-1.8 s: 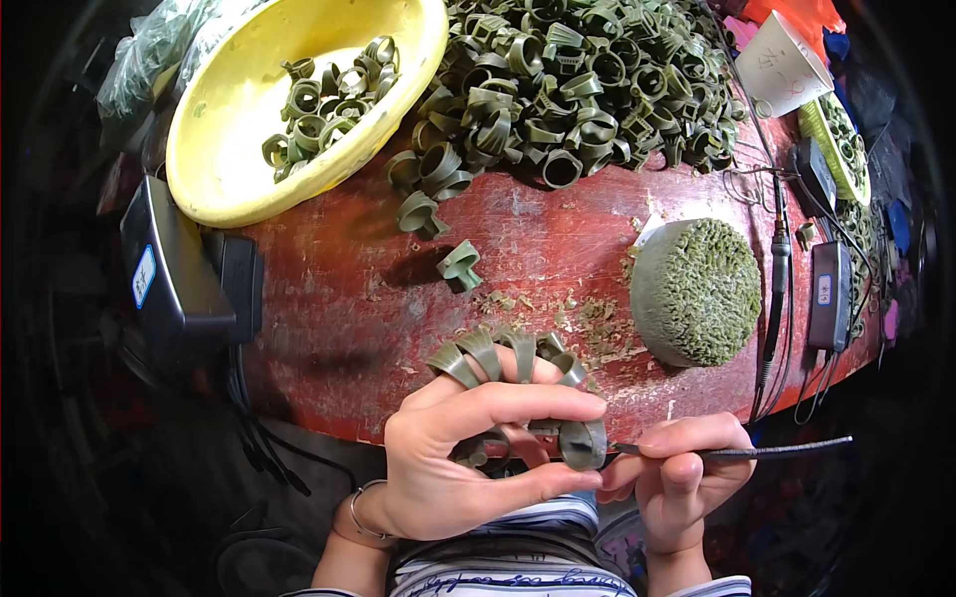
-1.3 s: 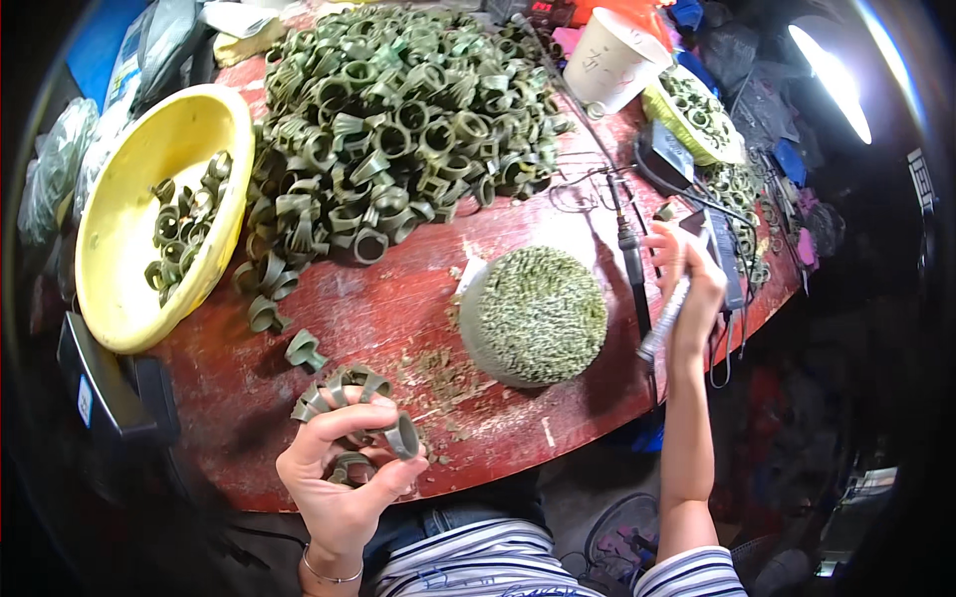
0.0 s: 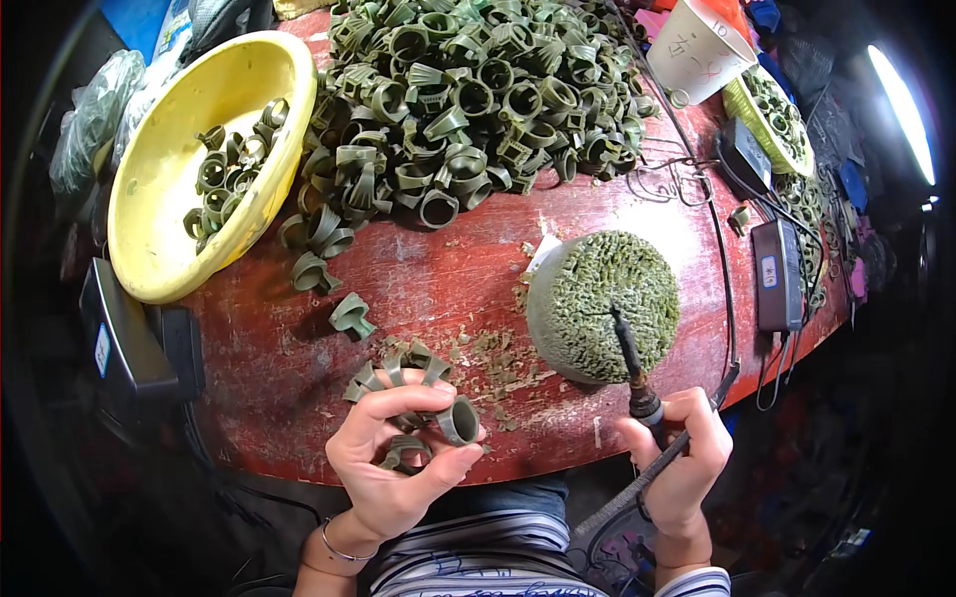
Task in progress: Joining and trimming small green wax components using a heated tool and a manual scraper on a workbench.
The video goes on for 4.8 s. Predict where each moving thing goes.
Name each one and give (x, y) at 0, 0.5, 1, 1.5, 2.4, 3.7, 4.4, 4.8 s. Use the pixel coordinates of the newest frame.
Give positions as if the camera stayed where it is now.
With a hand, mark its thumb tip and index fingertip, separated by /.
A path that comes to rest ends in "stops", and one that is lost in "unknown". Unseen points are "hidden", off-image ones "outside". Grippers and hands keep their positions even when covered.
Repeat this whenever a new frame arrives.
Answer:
flat metal scraper: (657, 466) (587, 504) (588, 501) (587, 502) (589, 502) (590, 502) (715, 369) (676, 291)
black soldering iron: (644, 400) (551, 464) (550, 463) (550, 463) (556, 463) (551, 464) (734, 263) (704, 242)
bunch of green wax rings: (396, 369) (403, 365) (402, 365) (402, 365) (402, 366) (398, 367) (396, 362) (370, 372)
green wax ring: (456, 422) (469, 419) (467, 420) (466, 420) (468, 421) (461, 421) (446, 416) (425, 413)
left hand: (477, 451)/(435, 396) (480, 450)/(439, 395) (486, 453)/(446, 390) (485, 454)/(444, 390) (487, 456)/(446, 391) (481, 456)/(439, 391) (464, 440)/(425, 387) (437, 438)/(401, 395)
right hand: (614, 432)/(659, 418) (519, 491)/(578, 475) (514, 491)/(578, 477) (514, 492)/(574, 474) (517, 493)/(575, 471) (517, 494)/(572, 471) (702, 293)/(721, 296) (691, 243)/(704, 247)

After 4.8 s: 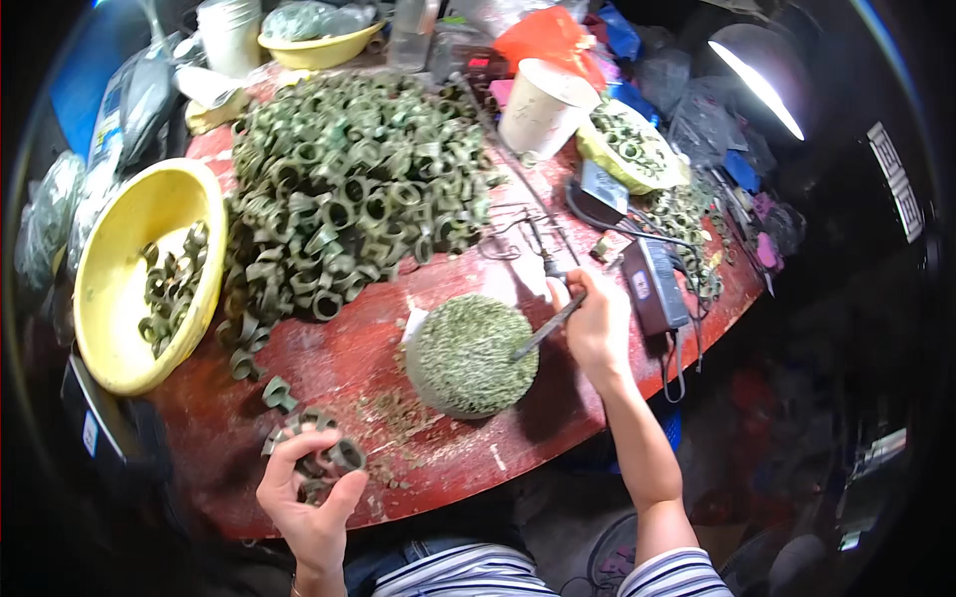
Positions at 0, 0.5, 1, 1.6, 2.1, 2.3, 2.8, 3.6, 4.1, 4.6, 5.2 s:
flat metal scraper: (550, 325) (539, 385) (330, 394) (449, 516) (450, 502) (476, 494) (473, 496) (427, 488) (302, 392) (371, 507) (456, 509)
black soldering iron: (556, 281) (486, 306) stops
bunch of green wax rings: (299, 428) (285, 434) (200, 422) (277, 420) (302, 474) (303, 484) (305, 448) (296, 432) (214, 423) (263, 425) (295, 439)
green wax ring: (345, 455) (330, 460) (302, 462) stops
green wax ring: (279, 394) (279, 394) (276, 391) (308, 460) (331, 471) (335, 483) (341, 491) (349, 479) hidden hidden hidden
green wax ring: (243, 366) (243, 366) (243, 366) (243, 366) (243, 366) (243, 366) (243, 366) (243, 366) (274, 409) (317, 460) (337, 479)
left hand: (360, 474)/(325, 444) (360, 467)/(331, 437) (226, 447)/(217, 423) (338, 487)/(309, 425) (316, 491)/(343, 444) (306, 491)/(356, 460) (363, 511)/(354, 459) (371, 491)/(350, 449) (198, 439)/(205, 426) (322, 493)/(290, 421) (315, 479)/(319, 447)
right hand: (553, 283)/(568, 282) (477, 308)/(481, 292) (304, 395)/(293, 381) (435, 492)/(376, 436) (403, 520)/(415, 484) (413, 508)/(412, 484) (438, 517)/(450, 481) (384, 473)/(365, 450) (276, 361)/(258, 349) (328, 492)/(309, 470) (410, 523)/(399, 477)

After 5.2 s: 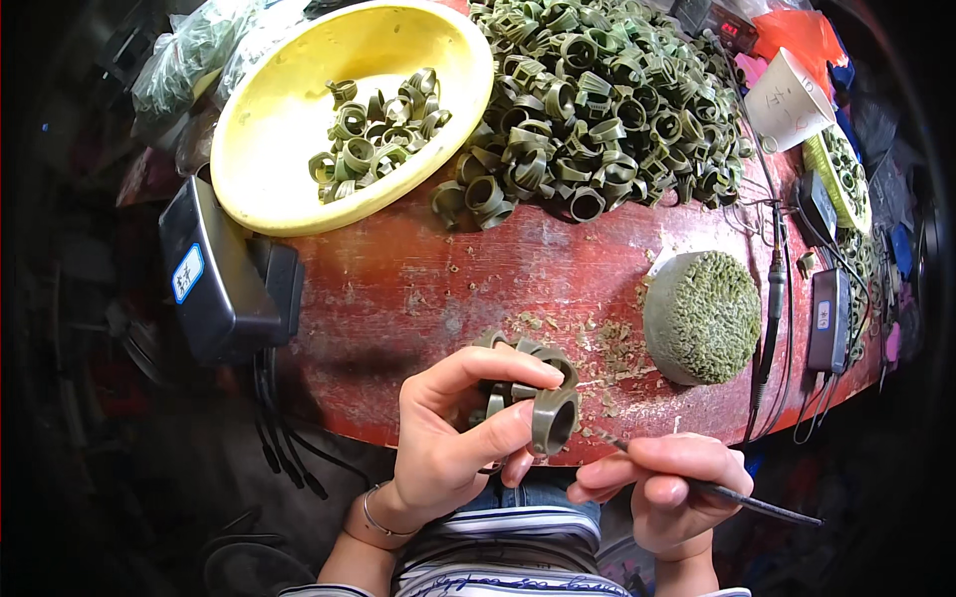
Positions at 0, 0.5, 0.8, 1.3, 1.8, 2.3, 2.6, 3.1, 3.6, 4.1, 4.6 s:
flat metal scraper: (711, 487) (708, 468) (703, 474) (694, 499) (688, 482) (645, 476) (650, 475) (719, 495) (679, 525) (748, 396) (601, 305)
bunch of green wax rings: (520, 358) (545, 394) (547, 402) (550, 403) (504, 362) (499, 355) (506, 350) (520, 375) (518, 375) (501, 342) (466, 343)
green wax ring: (554, 421) (552, 443) (553, 444) (557, 437) (580, 438) (601, 406) (587, 422) (593, 449) (593, 440) (530, 413) (395, 352)
left hand: (532, 417)/(548, 375) (538, 425)/(557, 404) (535, 429)/(554, 412) (537, 421)/(562, 402) (561, 424)/(574, 392) (561, 424)/(578, 373) (587, 449)/(587, 375) (600, 510)/(599, 409) (601, 508)/(591, 405) (571, 452)/(532, 397) (463, 393)/(492, 357)
right hand: (663, 498)/(637, 436) (660, 485)/(643, 438) (659, 503)/(643, 446) (653, 500)/(654, 447) (631, 517)/(631, 467) (594, 440)/(624, 418) (585, 446)/(609, 420) (687, 530)/(671, 447) (615, 523)/(645, 464) (669, 312)/(657, 281) (610, 240)/(612, 231)

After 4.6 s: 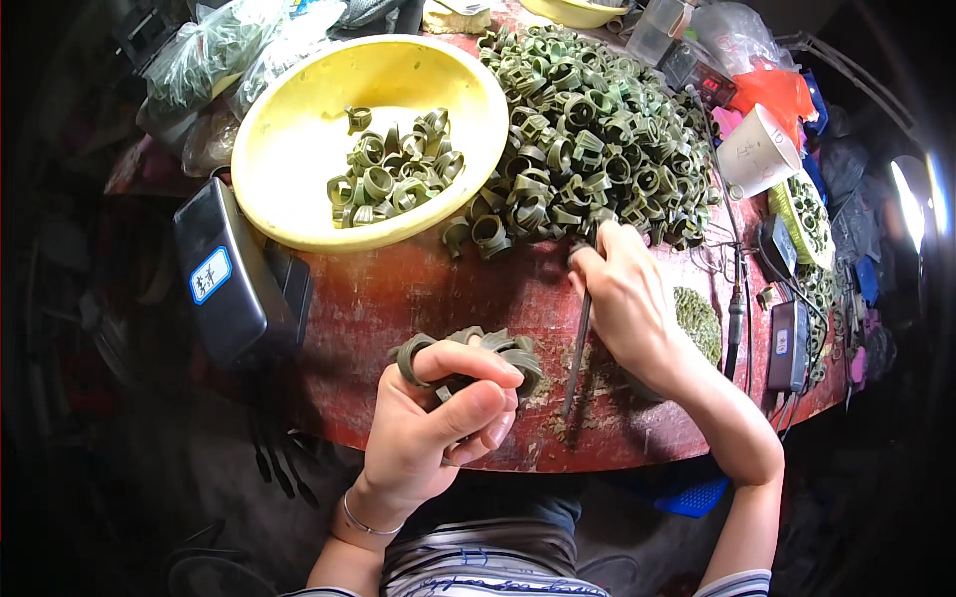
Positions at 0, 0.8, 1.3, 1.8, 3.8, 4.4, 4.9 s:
flat metal scraper: (581, 331) (720, 469) (720, 456) (711, 434) (672, 480) (690, 471) (709, 479)
bunch of green wax rings: (490, 352) (521, 362) (533, 370) (527, 422) (535, 439) (550, 401) (544, 384)
green wax ring: (417, 363) (448, 402) (470, 408) (504, 385) (519, 397) (519, 395) (505, 417)
green wax ring: (580, 249) (581, 420) (601, 426) (593, 423) (617, 428) (618, 415) (617, 418)
left hand: (488, 393)/(509, 365) (573, 457)/(579, 387) (590, 465)/(601, 391) (592, 442)/(580, 408) (610, 468)/(607, 421) (608, 461)/(602, 439) (607, 453)/(598, 434)
right hand: (591, 275)/(593, 268) (666, 483)/(645, 440) (632, 465)/(630, 440) (669, 453)/(650, 427) (629, 468)/(638, 436) (649, 448)/(655, 410) (705, 484)/(689, 442)

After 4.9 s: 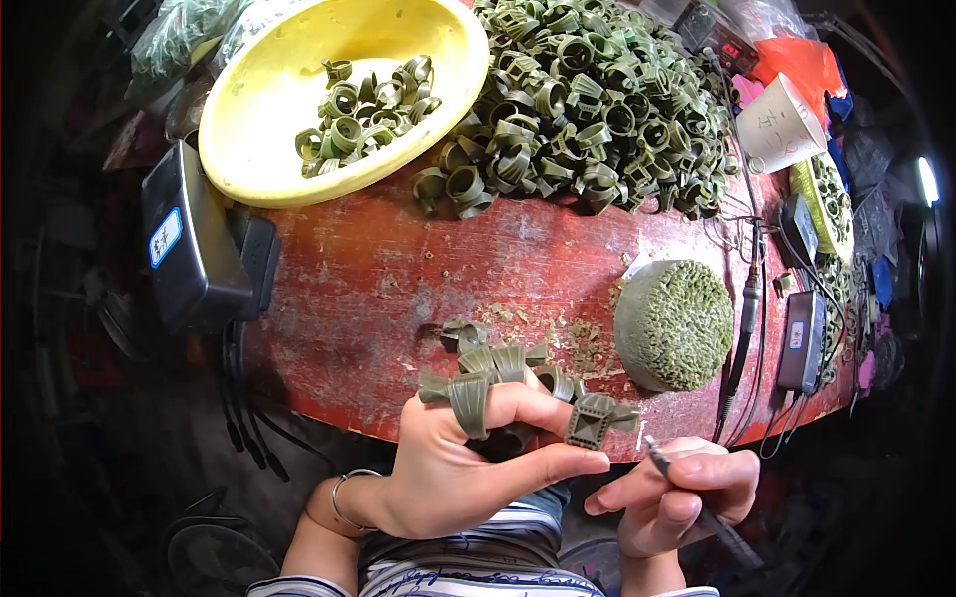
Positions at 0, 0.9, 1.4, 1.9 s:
flat metal scraper: (702, 507) (650, 527) (672, 451) (538, 284)
bunch of green wax rings: (515, 367) (521, 381) (485, 368) (378, 319)
green wax ring: (466, 403) (467, 413) (457, 439) (300, 308)
green wax ring: (596, 422) (599, 432) (594, 402) (348, 251)
left hand: (586, 457)/(576, 434) (587, 469)/(585, 447) (565, 440)/(584, 403) (329, 313)/(383, 246)
right hand: (697, 516)/(685, 454) (606, 526)/(652, 487) (614, 426)/(633, 375) (510, 225)/(484, 195)

